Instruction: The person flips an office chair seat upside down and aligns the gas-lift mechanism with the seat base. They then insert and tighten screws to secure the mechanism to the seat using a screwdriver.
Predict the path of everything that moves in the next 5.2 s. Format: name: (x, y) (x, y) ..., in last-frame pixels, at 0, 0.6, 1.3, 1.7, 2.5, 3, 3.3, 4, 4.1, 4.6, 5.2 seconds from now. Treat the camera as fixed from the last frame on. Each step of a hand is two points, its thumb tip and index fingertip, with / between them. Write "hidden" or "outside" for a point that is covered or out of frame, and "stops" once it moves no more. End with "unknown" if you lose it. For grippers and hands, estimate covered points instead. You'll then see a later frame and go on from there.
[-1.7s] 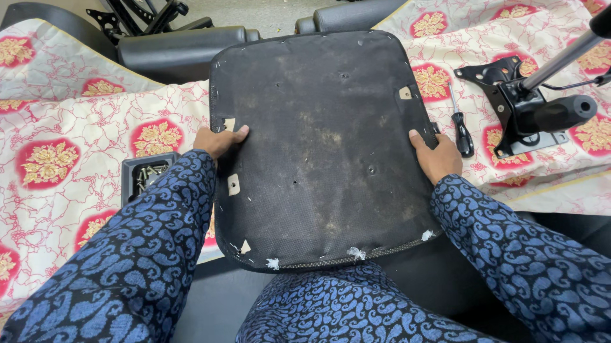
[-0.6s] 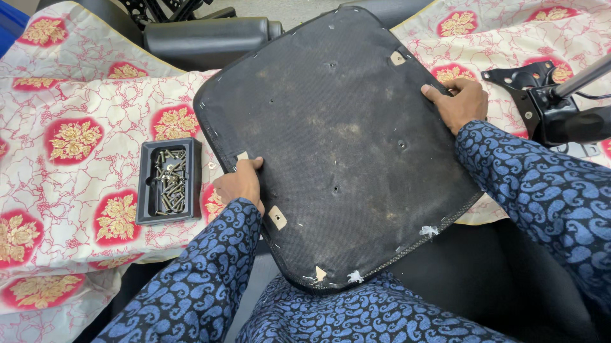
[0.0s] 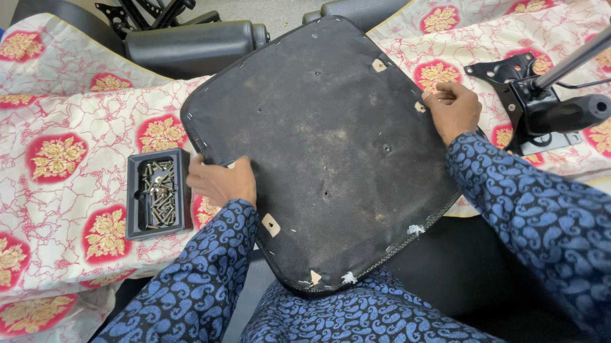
black office chair seat: (323, 154) (338, 154) (343, 146) (344, 147) (340, 171) (337, 173) (330, 176) (333, 180) (334, 178) (341, 177) (316, 163)
left hand: (246, 160)/(202, 158) (270, 97)/(241, 64) (277, 85)/(248, 63) (267, 81)/(237, 65) (239, 178)/(205, 185) (238, 189)/(203, 190) (231, 141)/(185, 131) (254, 113)/(207, 81) (270, 108)/(233, 71) (316, 100)/(291, 63) (289, 57)/(250, 32)
right hand: (427, 99)/(439, 91) (445, 168)/(494, 163) (443, 184)/(470, 194) (453, 170)/(473, 166) (429, 100)/(444, 93) (419, 100)/(429, 93) (428, 131)/(448, 117) (460, 201)/(478, 210) (459, 217)/(460, 233) (381, 223)/(353, 242) (393, 188)/(379, 205)

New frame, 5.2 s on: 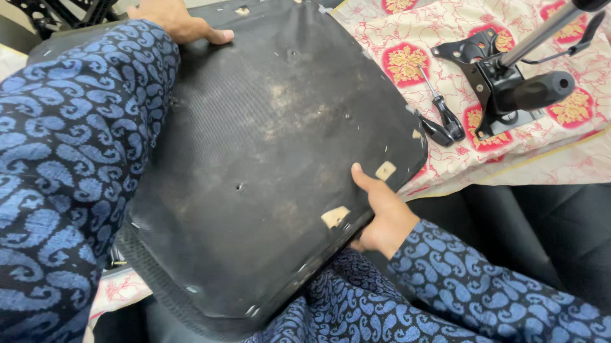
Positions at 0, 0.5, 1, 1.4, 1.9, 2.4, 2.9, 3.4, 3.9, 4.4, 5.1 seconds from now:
black office chair seat: (267, 152) (253, 145) (271, 168) (274, 168) (271, 169) (274, 175) (276, 175) (279, 162) stops
gas-lift mechanism with chair base: (502, 71) (502, 71) (502, 71) (502, 71) (502, 71) (502, 71) (502, 71) (502, 71) (502, 71) (509, 58) (507, 60)
left hand: (226, 40)/(178, 16) (155, 115)/(117, 125) (189, 183)/(146, 188) (191, 178)/(140, 187) (193, 161)/(142, 176) (196, 166)/(143, 181) (194, 165)/(138, 176) (246, 140)/(220, 112) (359, 128)/(356, 100) (412, 114)/(409, 82) (416, 103)/(411, 67)
right hand: (355, 168)/(343, 187) (348, 98)/(350, 99) (347, 106)/(354, 100) (354, 114)/(362, 99) (353, 119)/(380, 111) (355, 120)/(383, 111) (357, 119)/(384, 107) (424, 94)/(445, 86) (495, 44)/(571, 31) (513, 20)/(541, 11) (513, 26)/(545, 4)

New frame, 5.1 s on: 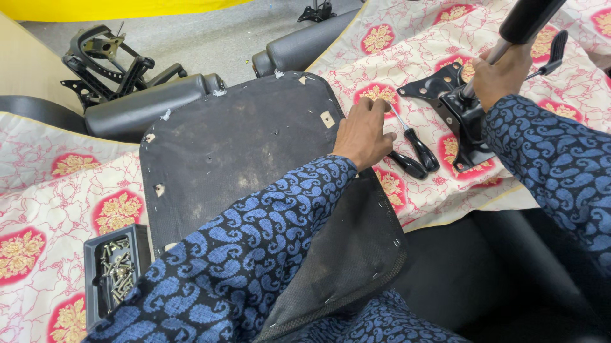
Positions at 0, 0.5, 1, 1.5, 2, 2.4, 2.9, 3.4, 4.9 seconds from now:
gas-lift mechanism with chair base: (477, 91) (486, 54) (395, 51) (316, 91) (288, 113) (285, 115) (281, 113) (275, 110) (266, 152)
left hand: (394, 137)/(385, 107) (409, 124)/(398, 79) (419, 118)/(384, 53) (350, 150)/(324, 103) (325, 166)/(307, 131) (316, 162)/(283, 126) (297, 111)/(276, 108) (288, 101)/(267, 102) (281, 100)/(269, 91)
right hand: (481, 61)/(504, 40) (497, 13)/outside (390, 5)/outside (295, 65)/(308, 46) (269, 98)/(279, 72) (264, 100)/(276, 76) (310, 116)/(317, 107) (304, 164)/(308, 123) (266, 179)/(287, 157)

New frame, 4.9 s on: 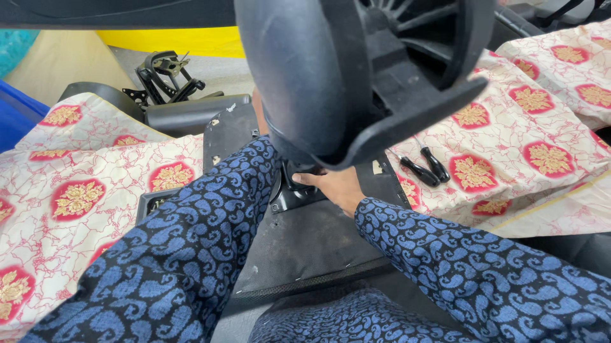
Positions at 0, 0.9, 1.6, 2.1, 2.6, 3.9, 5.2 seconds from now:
gas-lift mechanism with chair base: (298, 157) (290, 133) (297, 140) (298, 148) (295, 155) stops
small bunch of metal screws: hidden (139, 160) (297, 154) hidden hidden hidden hidden
left hand: (321, 112)/(311, 104) (300, 108)/(287, 78) (287, 164)/(269, 152) (289, 175)/(267, 152) (287, 183)/(266, 161) (282, 228)/(275, 213) (279, 231)/(270, 214)
right hand: (296, 180)/(315, 165) (295, 184)/(309, 150) (292, 190)/(307, 155) (295, 200)/(308, 166) (312, 212)/(314, 172) (340, 216)/(341, 194) (339, 217)/(341, 196)

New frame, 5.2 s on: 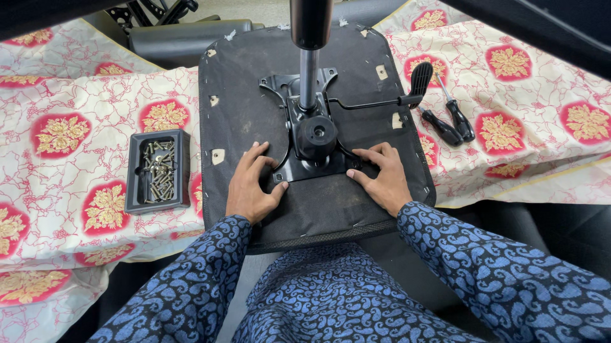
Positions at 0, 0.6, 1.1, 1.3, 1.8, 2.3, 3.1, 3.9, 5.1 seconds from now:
left hand: (284, 185)/(274, 166) (283, 184)/(274, 171) (284, 183)/(274, 171) (284, 183)/(274, 170) (284, 183)/(274, 171) (321, 167)/(288, 126) (326, 165)/(306, 138) (298, 185)/(281, 155) (290, 181)/(277, 164)

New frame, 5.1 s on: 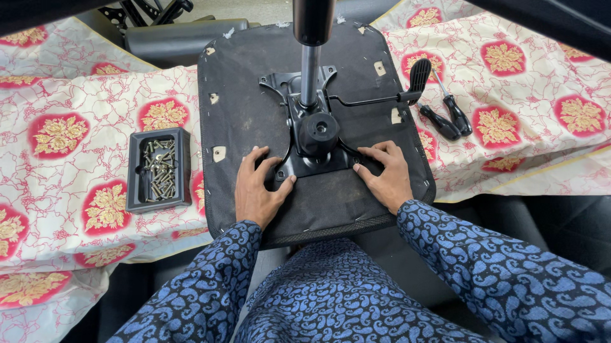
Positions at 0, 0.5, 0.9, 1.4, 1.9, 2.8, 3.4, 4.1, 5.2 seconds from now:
left hand: (292, 179)/(279, 162) (293, 179)/(280, 162) (292, 179)/(279, 162) (284, 173)/(271, 159) (158, 168)/(152, 160) (169, 161)/(153, 154) (160, 162)/(154, 157) (158, 162)/(148, 152) (288, 130)/(293, 129)
right hand: (356, 168)/(360, 151) (357, 168)/(359, 151) (357, 167)/(358, 160) (357, 168)/(359, 160) (357, 167)/(361, 156) (358, 167)/(362, 157) (358, 166)/(361, 158) (358, 167)/(362, 159) (340, 141)/(342, 125)

